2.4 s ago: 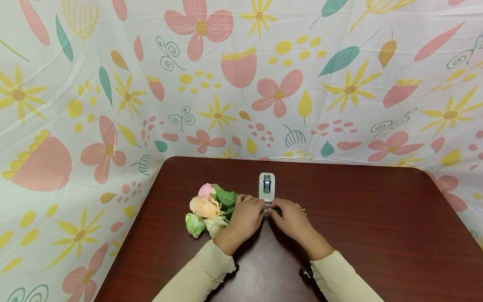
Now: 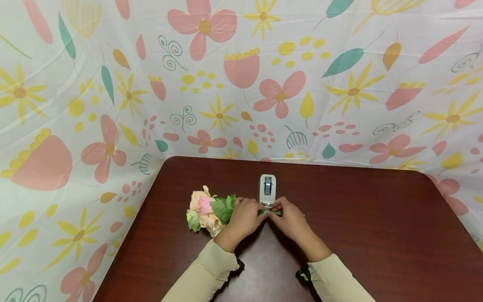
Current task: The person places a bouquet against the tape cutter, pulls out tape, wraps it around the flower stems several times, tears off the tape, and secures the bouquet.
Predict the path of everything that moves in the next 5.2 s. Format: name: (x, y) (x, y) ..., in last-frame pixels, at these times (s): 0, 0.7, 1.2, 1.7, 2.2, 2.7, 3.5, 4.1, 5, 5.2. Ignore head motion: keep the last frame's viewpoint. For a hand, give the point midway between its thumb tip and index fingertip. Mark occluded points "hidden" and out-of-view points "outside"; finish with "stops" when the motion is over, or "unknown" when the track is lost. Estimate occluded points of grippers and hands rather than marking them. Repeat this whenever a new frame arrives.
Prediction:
bouquet of artificial roses: (223, 211) (223, 211) (224, 211) (224, 211) (225, 212) (225, 212) (222, 214) (222, 211) (236, 172) (238, 164)
left hand: (274, 213) (274, 213) (274, 214) (274, 213) (275, 215) (275, 219) (275, 218) (274, 215) (291, 210) (287, 208)
right hand: (278, 209) (276, 204) (276, 204) (276, 204) (277, 204) (277, 206) (280, 211) (280, 220) (281, 199) (281, 198)

